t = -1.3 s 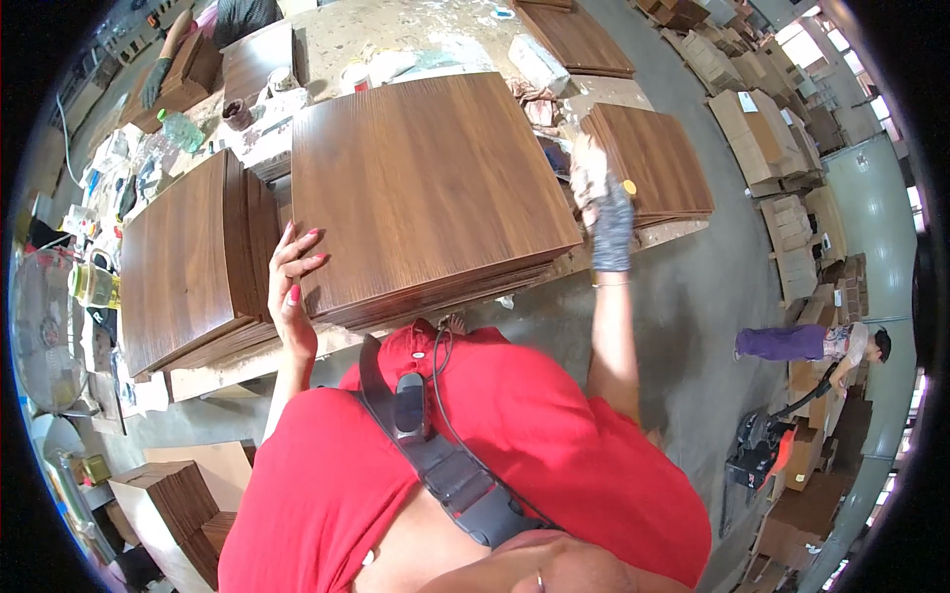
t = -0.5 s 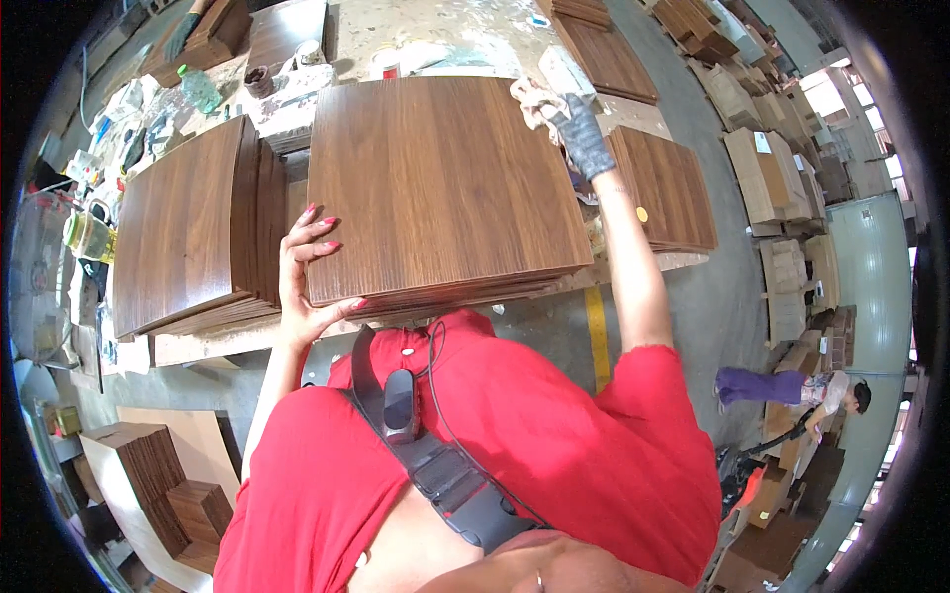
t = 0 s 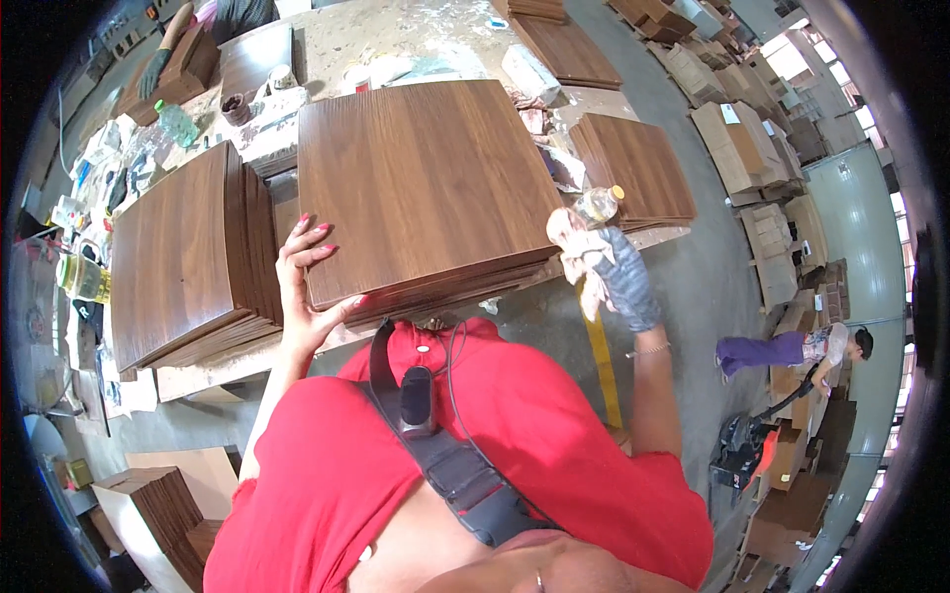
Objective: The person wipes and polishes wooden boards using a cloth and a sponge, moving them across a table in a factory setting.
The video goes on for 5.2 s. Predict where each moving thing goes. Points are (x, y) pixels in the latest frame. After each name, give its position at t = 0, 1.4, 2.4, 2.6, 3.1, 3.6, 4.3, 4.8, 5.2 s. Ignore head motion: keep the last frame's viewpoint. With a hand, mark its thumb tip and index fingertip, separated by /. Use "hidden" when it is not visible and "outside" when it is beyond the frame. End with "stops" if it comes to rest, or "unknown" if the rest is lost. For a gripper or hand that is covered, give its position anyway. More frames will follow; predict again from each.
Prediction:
brown wooden board: (425, 185) (417, 175) (423, 179) (408, 176) (413, 176) (418, 171) (399, 171) (399, 185) (409, 179)
stained white cloth: (576, 249) (355, 276) (499, 130) (362, 164) (311, 218) (338, 248) (509, 180) (570, 194) (550, 242)
left hand: (365, 297)/(331, 249) (356, 305)/(330, 236) (323, 289)/(331, 224) (317, 281)/(319, 225) (361, 294)/(301, 226) (342, 296)/(306, 225) (306, 269)/(306, 229) (269, 278)/(275, 248) (245, 266)/(258, 247)
right hand: (590, 254)/(585, 240) (362, 297)/(348, 271) (495, 125)/(476, 131) (376, 166)/(360, 155) (324, 215)/(303, 202) (359, 252)/(332, 227) (524, 188)/(516, 163) (571, 202)/(571, 180) (539, 232)/(533, 225)

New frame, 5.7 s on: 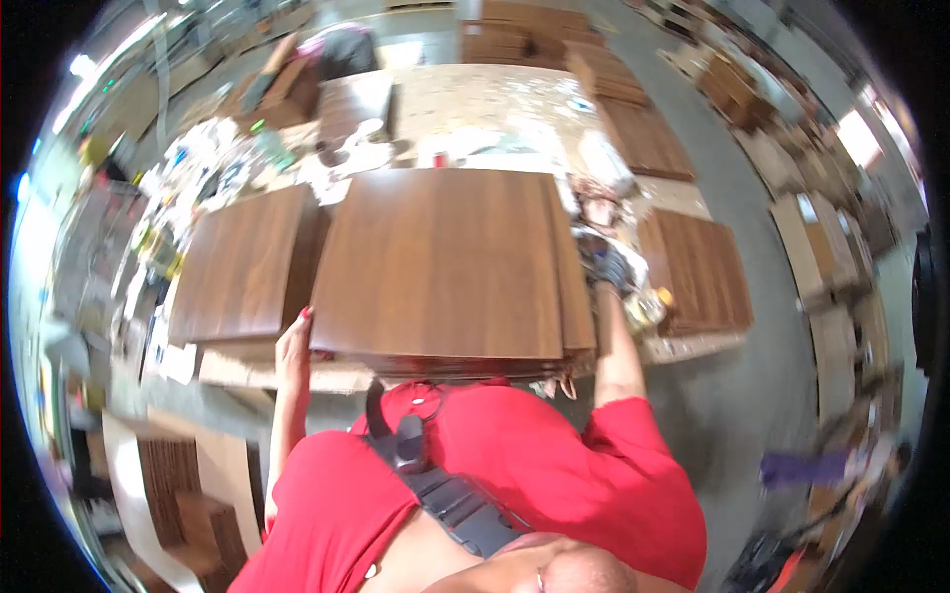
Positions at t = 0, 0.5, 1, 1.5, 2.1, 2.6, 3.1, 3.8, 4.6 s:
brown wooden board: (442, 259) (422, 270) (422, 270) (424, 269) (421, 266) (433, 265) (431, 266) (433, 265) (433, 251)
blue and purple sanding sponge: (594, 249) (623, 196) (612, 182) (570, 226) (572, 231) (585, 229) (582, 229) (575, 228) (551, 236)
left hand: (297, 320)/(312, 311) (302, 367)/(327, 365) (405, 393)/(420, 401) (398, 403)/(399, 409) (379, 425)/(385, 434) (350, 395)/(352, 397) (320, 396)/(332, 391) (245, 447)/(255, 441) (104, 468)/(93, 429)
right hand: (594, 252)/(602, 247) (625, 198)/(625, 191) (613, 193)/(622, 174) (580, 234)/(583, 218) (575, 238)/(582, 223) (586, 236)/(592, 222) (584, 237)/(591, 222) (578, 236)/(587, 220) (557, 246)/(563, 222)

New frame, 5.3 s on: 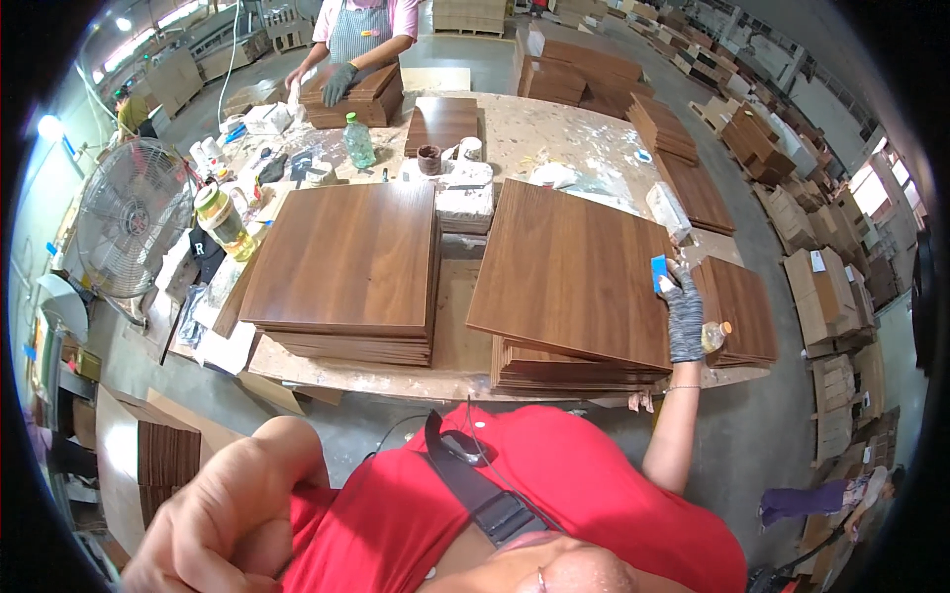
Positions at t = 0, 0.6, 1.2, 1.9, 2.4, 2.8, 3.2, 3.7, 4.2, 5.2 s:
brown wooden board: (574, 271) (575, 270) (572, 273) (569, 273) (561, 277) (568, 281) (577, 279) (570, 277) (577, 283) (593, 278)
blue and purple sanding sponge: (661, 273) (660, 271) (655, 271) (650, 275) (643, 277) (649, 275) (655, 275) (675, 270) (671, 285) (522, 349)
left hand: outside outside outside outside (439, 441)/(444, 447) (436, 415)/(431, 416) (474, 457)/(469, 455) (453, 327)/(456, 312) (504, 347)/(490, 317) (479, 348)/(513, 296)
right hand: (663, 279)/(667, 261) (662, 279)/(667, 260) (655, 278)/(661, 259) (652, 285)/(658, 266) (647, 286)/(654, 263) (653, 282)/(656, 263) (656, 280)/(659, 262) (680, 278)/(678, 263) (683, 290)/(675, 275) (515, 365)/(537, 333)

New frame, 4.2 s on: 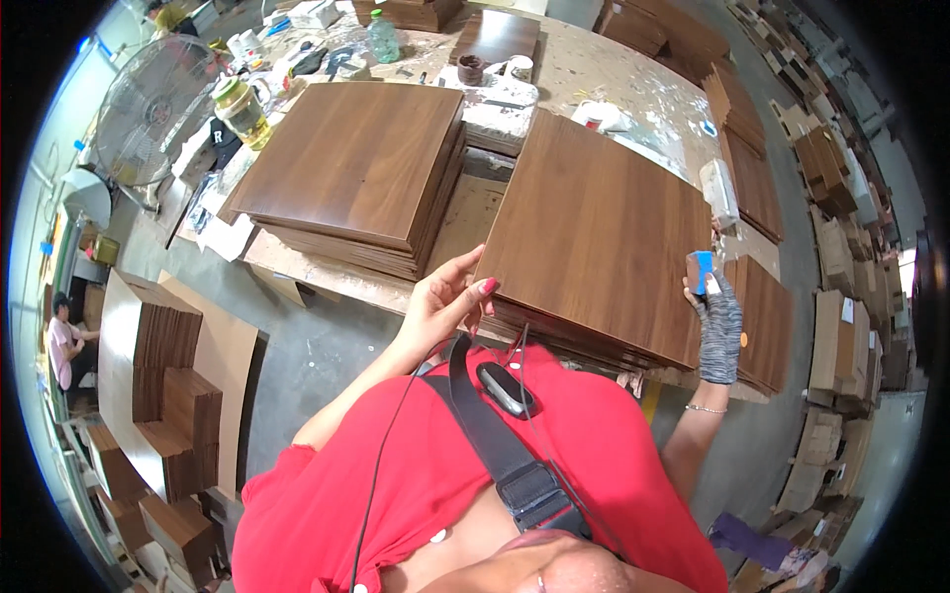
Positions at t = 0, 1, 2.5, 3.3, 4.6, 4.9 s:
brown wooden board: (597, 234) (615, 233) (608, 233) (606, 225) (608, 234) (616, 233)
blue and purple sanding sponge: (699, 271) (505, 293) (724, 300) (491, 241) (520, 152) (561, 129)
left hand: (488, 285)/(485, 247) (461, 278)/(510, 231) (475, 298)/(489, 215) (532, 289)/(517, 233) (534, 296)/(500, 228) (333, 226)/(353, 224)
right hand: (709, 282)/(706, 262) (493, 309)/(526, 280) (719, 319)/(734, 293) (511, 253)/(492, 224) (535, 166)/(524, 142) (565, 126)/(556, 125)

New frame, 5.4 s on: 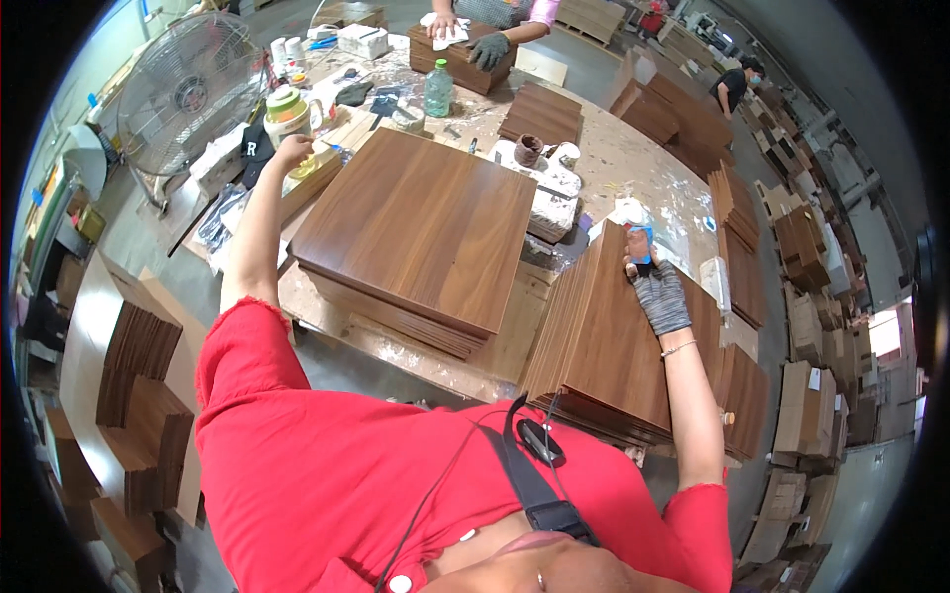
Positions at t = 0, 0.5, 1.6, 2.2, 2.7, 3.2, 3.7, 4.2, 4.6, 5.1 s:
blue and purple sanding sponge: (638, 245) (630, 234) (617, 227) (615, 229) (622, 225) (653, 251) (650, 307) (646, 297) (629, 231) (638, 224)
drink bottle with green lid and handle: (291, 130) (295, 133) (253, 154) (254, 153) stops
left hand: (310, 149)/(314, 146) (312, 146)/(268, 157) (255, 119)/(238, 111) (258, 121)/(238, 115) (253, 126)/(244, 116) (246, 123)/(224, 114) (559, 358)/(550, 340) (567, 351)/(568, 323) stops
right hand: (653, 250)/(637, 240) (659, 256)/(642, 245) (657, 252)/(640, 245) (658, 252)/(641, 246) (657, 254)/(639, 247) (648, 250)/(636, 238) (606, 280)/(604, 254) (595, 272)/(590, 249) (604, 217)/(601, 205) (604, 204)/(606, 196)

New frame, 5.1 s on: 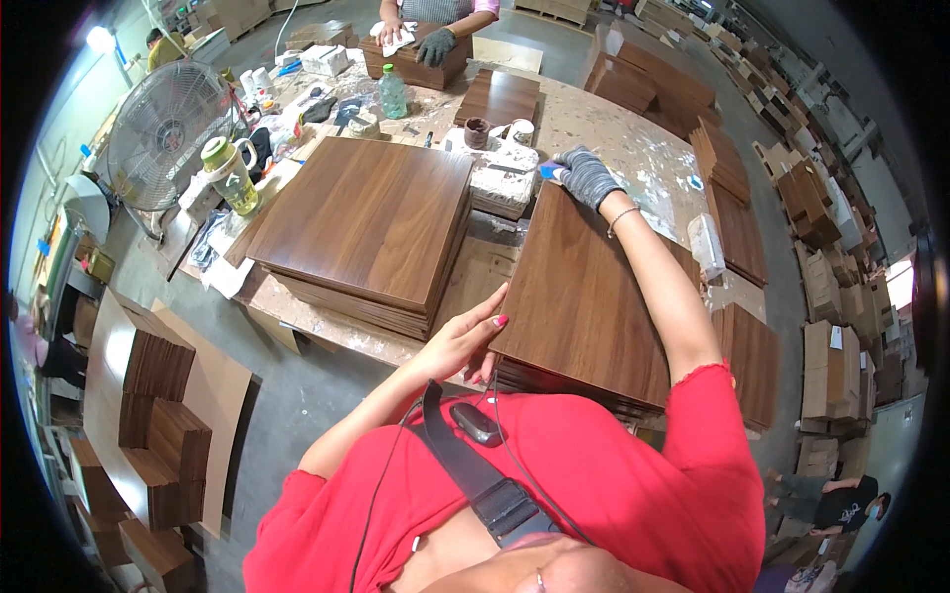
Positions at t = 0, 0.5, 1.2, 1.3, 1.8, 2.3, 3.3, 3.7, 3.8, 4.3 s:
stained white cloth: (626, 432) (626, 432) (626, 432) (626, 432) (626, 432) (626, 432) (626, 432) (626, 432) (624, 430) (674, 419)
blue and purple sanding sponge: (551, 172) (558, 175) (600, 186) (582, 184) (673, 229) (715, 253) (702, 329) (715, 337) (715, 337) hidden
left hand: (501, 323)/(508, 291) (576, 394)/(607, 322) unknown
right hand: (549, 169)/(554, 162) (546, 175)/(552, 174) (591, 186)/(596, 185) (570, 181)/(577, 182) (646, 219)/(654, 218) (688, 243)/(699, 242) (667, 336)/(679, 333) (630, 402)/(645, 393) (625, 411)/(638, 403) (703, 383)/(707, 377)

